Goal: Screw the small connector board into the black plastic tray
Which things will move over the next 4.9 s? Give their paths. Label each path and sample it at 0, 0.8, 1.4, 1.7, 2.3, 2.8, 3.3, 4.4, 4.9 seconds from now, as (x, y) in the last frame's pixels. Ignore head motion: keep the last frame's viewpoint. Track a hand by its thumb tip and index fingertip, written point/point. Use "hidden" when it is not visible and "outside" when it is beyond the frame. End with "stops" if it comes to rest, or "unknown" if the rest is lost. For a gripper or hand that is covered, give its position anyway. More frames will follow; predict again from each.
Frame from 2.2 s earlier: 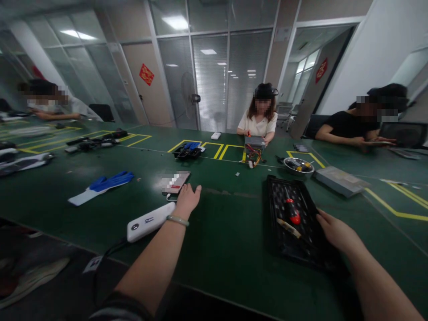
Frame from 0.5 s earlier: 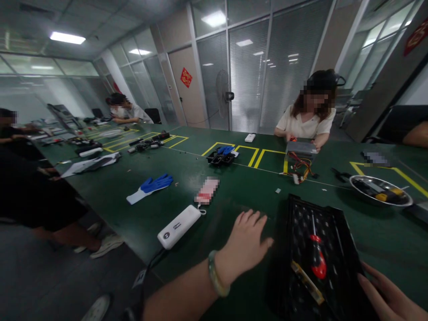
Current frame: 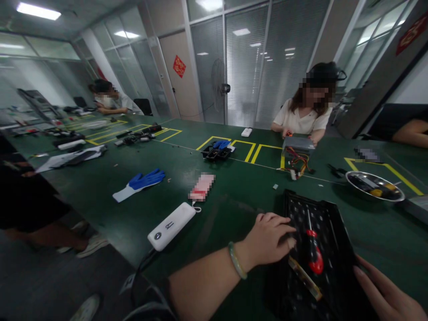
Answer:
small yellow connector board: (305, 278) (303, 278) (304, 251) (303, 250) (301, 269) (298, 272) (300, 273) (303, 285) outside
left hand: (297, 244)/(298, 233) (304, 291)/(317, 277) (305, 264)/(309, 260) (306, 259)/(309, 250) (305, 276)/(309, 273) (308, 320)/(295, 306) (310, 302)/(301, 294) (313, 302)/(304, 289) outside
right hand: (356, 266)/(350, 255) (355, 265)/(347, 251) (334, 290)/(327, 278) (335, 292)/(330, 284) outside outside outside (342, 305)/(333, 292) outside

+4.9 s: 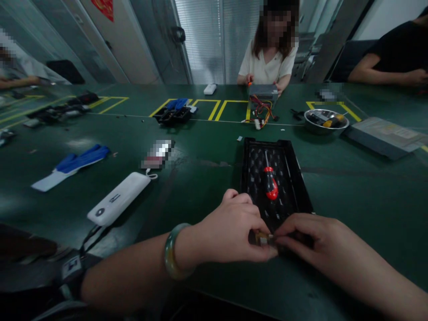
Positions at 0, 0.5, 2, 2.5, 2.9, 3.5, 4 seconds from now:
left hand: (277, 255)/(267, 242) (253, 187)/(254, 192) (257, 195)/(257, 195) (257, 196)/(257, 196) (261, 207)/(261, 205) (264, 221)/(265, 228) (254, 230)/(251, 232)
right hand: (282, 238)/(277, 240) (286, 233)/(286, 236) (272, 241)/(272, 243) (272, 243)/(273, 245) (301, 205)/(296, 203) (288, 197)/(274, 181) (279, 189)/(263, 180)

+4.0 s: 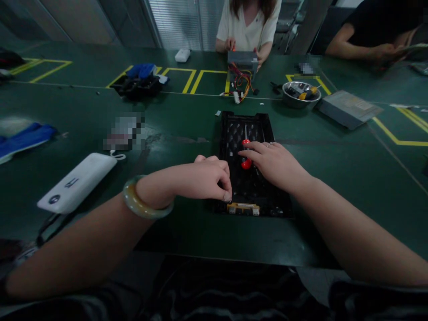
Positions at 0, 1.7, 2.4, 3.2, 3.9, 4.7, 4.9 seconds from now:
red and black screwdriver: (246, 154) hidden (279, 152) (308, 137) (282, 163) (272, 169) (273, 171)
left hand: (230, 196)/(228, 199) (231, 197)/(229, 200) (230, 200)/(226, 198) (226, 180)/(227, 198) (228, 181)/(227, 197) (227, 184)/(228, 197) (228, 184)/(228, 197)

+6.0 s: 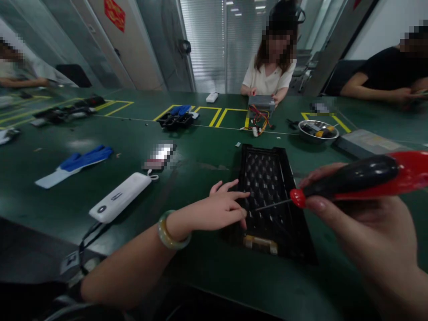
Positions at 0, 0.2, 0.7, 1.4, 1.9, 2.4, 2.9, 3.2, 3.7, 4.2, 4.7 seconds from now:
red and black screwdriver: (361, 178) (341, 163) (312, 164) (310, 163) (306, 166) (306, 162) (304, 158) (304, 158) (302, 159) (305, 160) (308, 159)
left hand: (245, 213)/(246, 229) (255, 212)/(253, 216) (285, 216)/(277, 213) (284, 215)/(280, 215) (278, 215)/(276, 215) (275, 221)/(275, 221) (278, 232)/(280, 233) (276, 235)/(274, 237) (277, 236)/(275, 238) (281, 241)/(279, 244) (283, 241)/(280, 241)
right hand: (302, 195)/(309, 186) (303, 182)/(312, 172) (294, 178)/(299, 173) (294, 179)/(301, 175) (291, 182)/(299, 174) (290, 181)/(298, 173) (292, 179)/(295, 166) stops

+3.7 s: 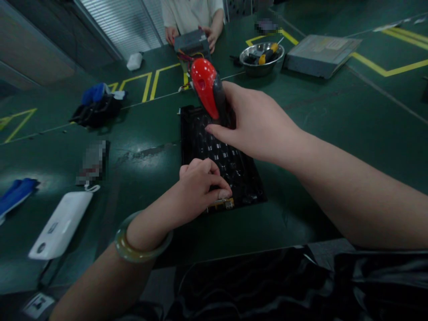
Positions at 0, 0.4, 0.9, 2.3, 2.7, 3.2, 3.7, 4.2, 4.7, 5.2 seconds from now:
red and black screwdriver: (209, 92) (215, 93) (215, 88) (209, 90) (216, 81) (186, 121) (197, 131) (196, 132) (194, 138) (199, 145)
left hand: (228, 191)/(229, 193) (229, 194)/(231, 197) (231, 193)/(231, 194) (226, 189)/(227, 191) (224, 189)/(229, 192) (216, 194)/(223, 195) (216, 193)/(221, 195) (217, 195)/(222, 196) stops
right hand: (213, 124)/(211, 107) (210, 126)/(213, 110) (210, 126)/(214, 109) (212, 125)/(210, 106) (210, 117)/(213, 101) (181, 182)/(183, 175) (189, 189)/(188, 163) (196, 185)/(183, 162) (183, 193)/(175, 162) (193, 204)/(168, 176)

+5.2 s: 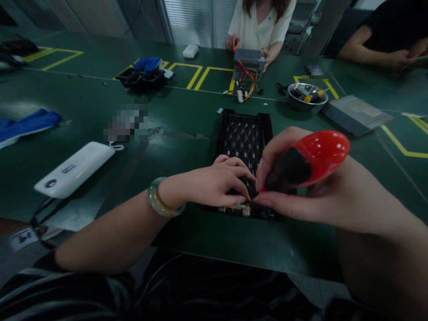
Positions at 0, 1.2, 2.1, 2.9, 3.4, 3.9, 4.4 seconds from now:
red and black screwdriver: (306, 162) (401, 95) (333, 122) (361, 107) (298, 139) (333, 174) (279, 187)
left hand: (244, 202)/(245, 204) (260, 183)/(259, 185) (267, 183)/(263, 184) (251, 148)/(243, 148) (260, 165)/(256, 160) (261, 163)/(252, 152) (262, 164)/(261, 153)
right hand: (264, 203)/(262, 174) (323, 133)/(330, 124) (297, 144)/(308, 135) (310, 132)/(318, 111) (270, 157)/(269, 145) (287, 170)/(287, 160) (280, 168)/(265, 168)

